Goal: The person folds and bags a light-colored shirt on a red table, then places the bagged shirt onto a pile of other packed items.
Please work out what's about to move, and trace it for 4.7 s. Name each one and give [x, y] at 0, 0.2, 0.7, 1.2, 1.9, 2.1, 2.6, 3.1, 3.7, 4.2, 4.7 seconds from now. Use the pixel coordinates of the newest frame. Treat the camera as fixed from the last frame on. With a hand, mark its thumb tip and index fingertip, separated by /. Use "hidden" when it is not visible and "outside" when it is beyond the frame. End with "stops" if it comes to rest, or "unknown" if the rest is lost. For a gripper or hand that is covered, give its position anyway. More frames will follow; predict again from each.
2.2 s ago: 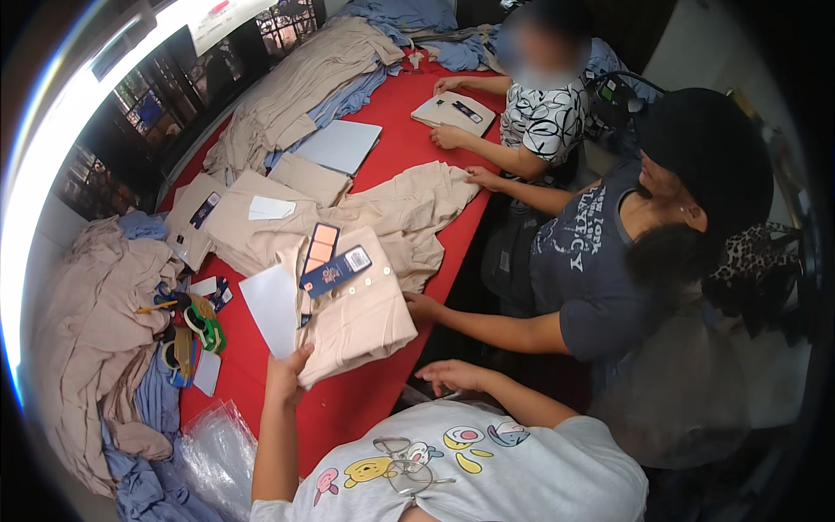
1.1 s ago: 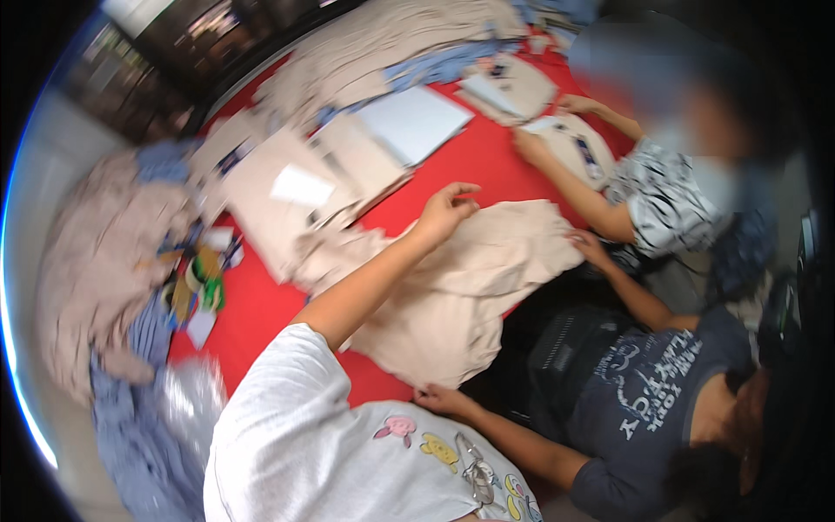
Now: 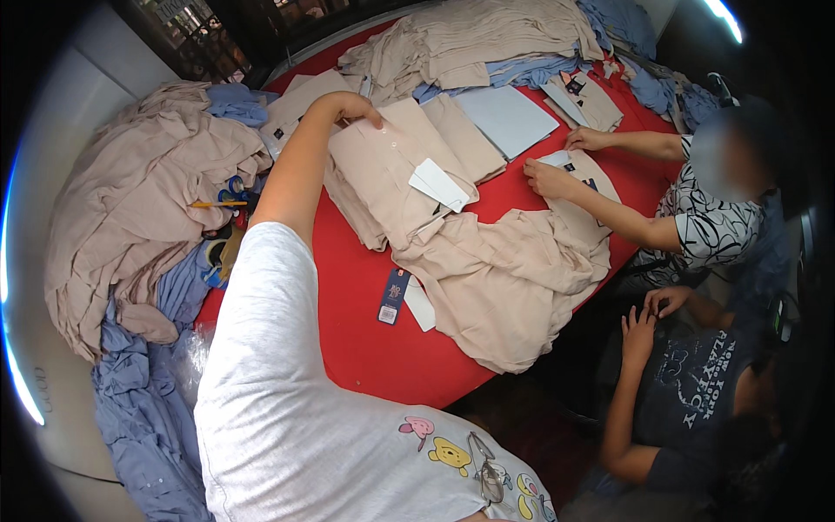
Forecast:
beige buttoned shirt with navy tag: [395, 167] [406, 177] [382, 172] [347, 359] [364, 381] [368, 377] [369, 384] [365, 383] [364, 380] [361, 379] [367, 398]
clear plastic bag: hidden hidden hidden [505, 422] [457, 388] [460, 392] [443, 414] [433, 423] [424, 426] stops
left hand: [383, 130]/[376, 121] [392, 145]/[385, 138] [346, 162]/[351, 147] [350, 397]/[339, 387] [335, 409]/[323, 399] [331, 378]/[312, 361] [336, 376]/[333, 361] [340, 401]/[341, 395] [352, 350]/[328, 306] [348, 316]/[338, 299] [351, 385]/[355, 367]
right hand: [510, 440]/[511, 434] [500, 452]/[502, 447] [509, 441]/[500, 440] [509, 422]/[496, 421] [395, 338]/[392, 316] [390, 340]/[392, 321] [387, 371]/[392, 345] [401, 389]/[397, 361] [396, 414]/[379, 412] [391, 421]/[379, 416] [393, 423]/[384, 422]

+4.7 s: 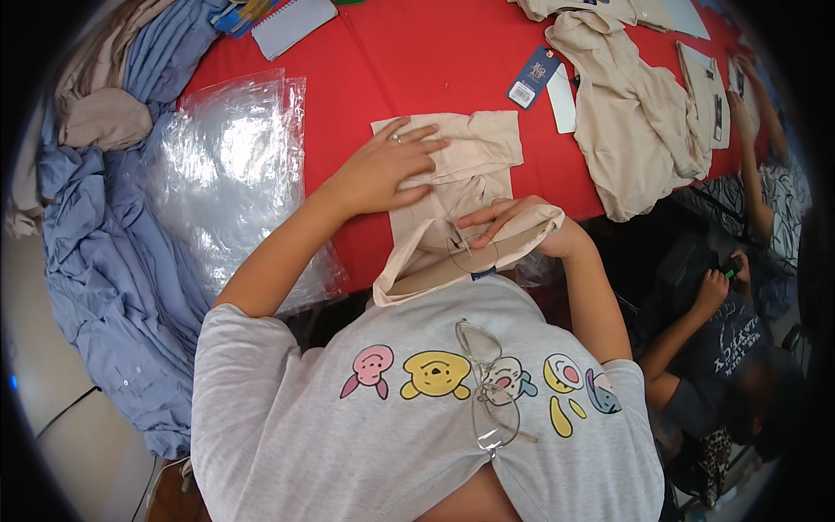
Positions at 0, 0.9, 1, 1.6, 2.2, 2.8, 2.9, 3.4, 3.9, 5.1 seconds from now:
beige buttoned shirt with navy tag: [455, 202] [447, 199] [447, 197] [446, 196] [441, 178] [447, 182] [447, 185] [446, 175] [444, 177] [451, 184]
clear plastic bag: [538, 269] [536, 270] [536, 269] [535, 252] [536, 222] [545, 238] [546, 253] [530, 268] [542, 268] [526, 216]
left hand: [425, 180]/[439, 153] [462, 142]/[459, 111] [427, 142]/[422, 146] [439, 78]/[459, 76] [432, 223]/[458, 195] [417, 167]/[402, 137] [408, 207]/[392, 194] [451, 245]/[440, 244] [453, 265]/[453, 265] [458, 251]/[449, 224]
right hand: [498, 248]/[479, 243] [496, 239]/[481, 217] [495, 238]/[482, 216] [483, 192]/[477, 164] [498, 138]/[501, 140] [514, 133]/[526, 123] [534, 170]/[539, 161] [511, 230]/[517, 234] [520, 219]/[534, 205] [457, 131]/[455, 101]

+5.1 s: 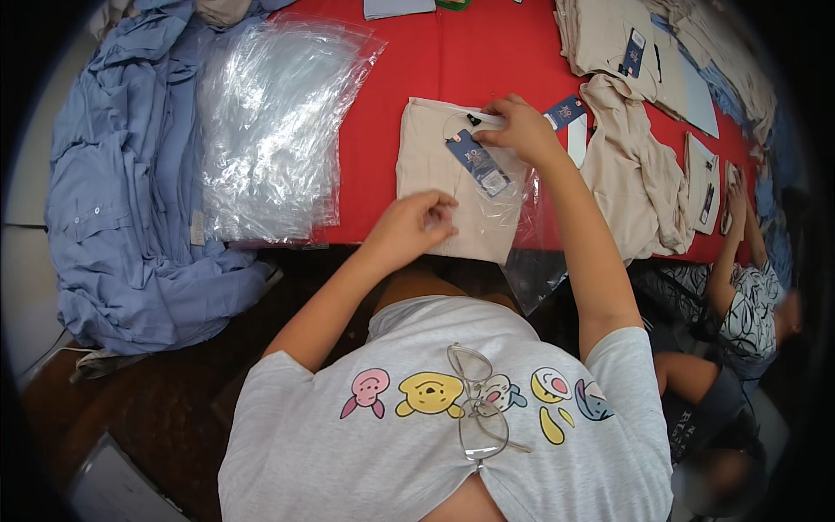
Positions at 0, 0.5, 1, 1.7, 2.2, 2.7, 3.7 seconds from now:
clear plastic bag: [519, 228] [518, 217] [508, 208] [508, 218] [506, 217] [516, 207] [478, 272]
left hand: [453, 232]/[451, 208] [466, 104]/[463, 104] [455, 148]/[488, 135] [474, 124]/[478, 115] [466, 123]/[478, 111] [465, 163]/[478, 113] [377, 208]/[370, 209]
right hand: [484, 136]/[490, 113] [487, 145]/[491, 125] [487, 138]/[485, 119] [495, 145]/[488, 133] [490, 139]/[485, 128] [510, 139]/[512, 119] [488, 254]/[484, 247]

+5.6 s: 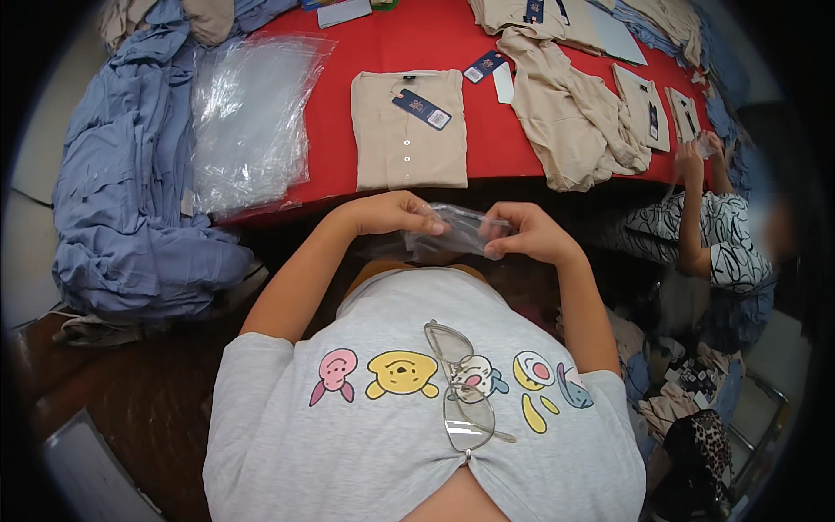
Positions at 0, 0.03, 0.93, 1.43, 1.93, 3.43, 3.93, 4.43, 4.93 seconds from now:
clear plastic bag: [444, 231] [444, 239] [410, 193] [411, 194] [425, 203] [412, 201] [411, 195] [410, 199] [425, 199]
left hand: [441, 229]/[430, 237] [439, 234]/[424, 244] [368, 200]/[367, 195] [368, 168]/[359, 163] [397, 198]/[397, 180] [359, 189]/[356, 188] [363, 165]/[360, 164] [357, 175]/[355, 174] [428, 175]/[431, 142]
right hand: [493, 250]/[480, 220] [490, 254]/[481, 233] [454, 167]/[453, 162] [454, 173]/[457, 169] [462, 181]/[464, 176] [459, 185]/[462, 183] [455, 181]/[463, 177] stops

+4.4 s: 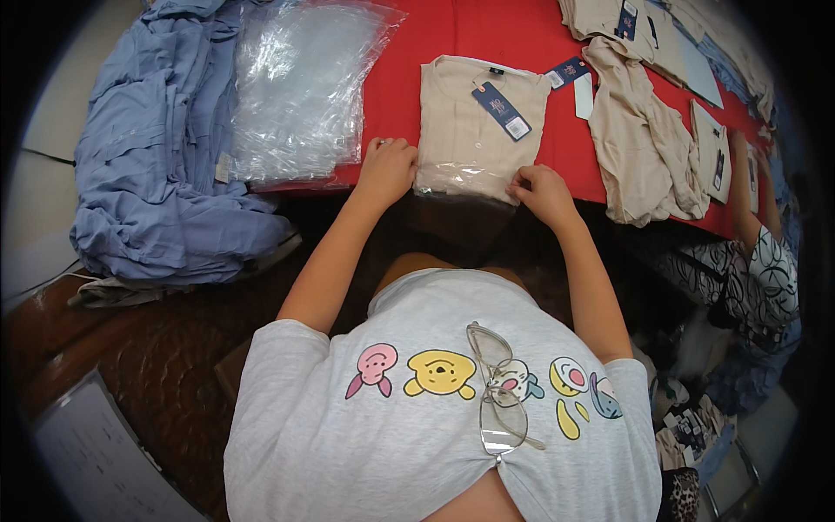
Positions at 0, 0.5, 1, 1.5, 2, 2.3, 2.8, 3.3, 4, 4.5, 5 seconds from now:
clear plastic bag: [465, 198] [478, 204] [484, 195] [486, 211] [467, 249] [468, 235] [445, 117] [475, 158] [438, 164] [270, 124] [304, 49]
clear plastic bag: hidden hidden hidden hidden hidden hidden hidden hidden hidden [332, 80] [407, 15]
left hand: [411, 163]/[409, 161] [488, 178]/[498, 145] [468, 148]/[466, 135] [440, 199]/[436, 197] [420, 259]/[409, 248] [428, 218]/[423, 220] [345, 13]/[353, 25] [335, 32]/[347, 34] [399, 162]/[406, 145] [228, 120]/[222, 103] [271, 25]/[274, 12]
right hand: [512, 189]/[520, 187] [514, 185]/[521, 182] [528, 162]/[533, 158] [528, 169]/[534, 166] [510, 264]/[514, 259] [523, 239]/[522, 232] [496, 144]/[464, 136] [538, 207]/[506, 194] [475, 165]/[456, 162] [376, 34]/[396, 17] outside

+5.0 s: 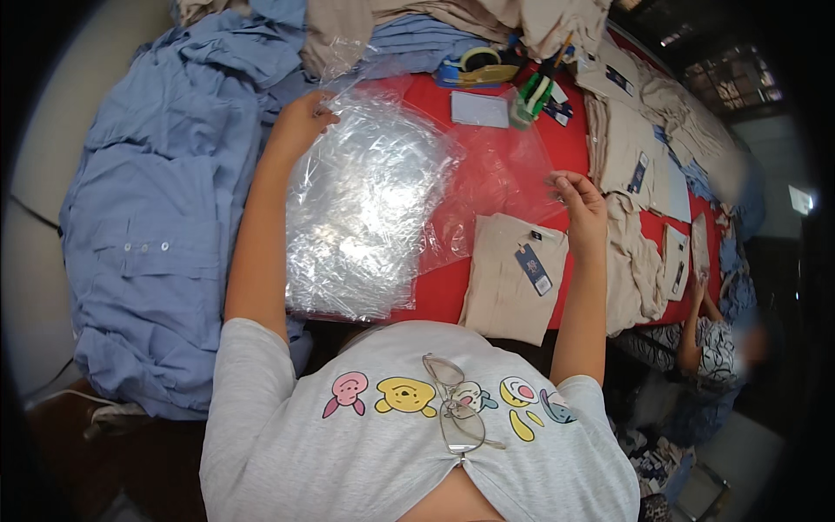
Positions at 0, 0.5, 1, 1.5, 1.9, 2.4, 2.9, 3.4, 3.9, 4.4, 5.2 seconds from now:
clear plastic bag: [346, 150] [366, 225] stops
clear plastic bag: [489, 176] [592, 283] [603, 360] [561, 376] [556, 358] [540, 384] [511, 396] [505, 354] [487, 339] [489, 339] [488, 350]
left hand: [326, 120]/[329, 99] [520, 234]/[531, 151] [562, 325]/[562, 319] [578, 372]/[578, 350] [550, 340]/[547, 341] [521, 404]/[523, 344] [504, 390]/[494, 389] [476, 347]/[469, 349] [455, 328]/[452, 326] [458, 317]/[451, 314] [447, 344]/[446, 340]
right hand: [558, 180]/[551, 173] [674, 296]/[662, 290] [650, 390]/[646, 386] [607, 399]/[621, 391] [523, 404]/[549, 388] [538, 414]/[541, 410] [539, 397]/[543, 390] [539, 342]/[537, 338] [527, 328]/[529, 323] [527, 331]/[530, 329] [524, 341]/[530, 337]

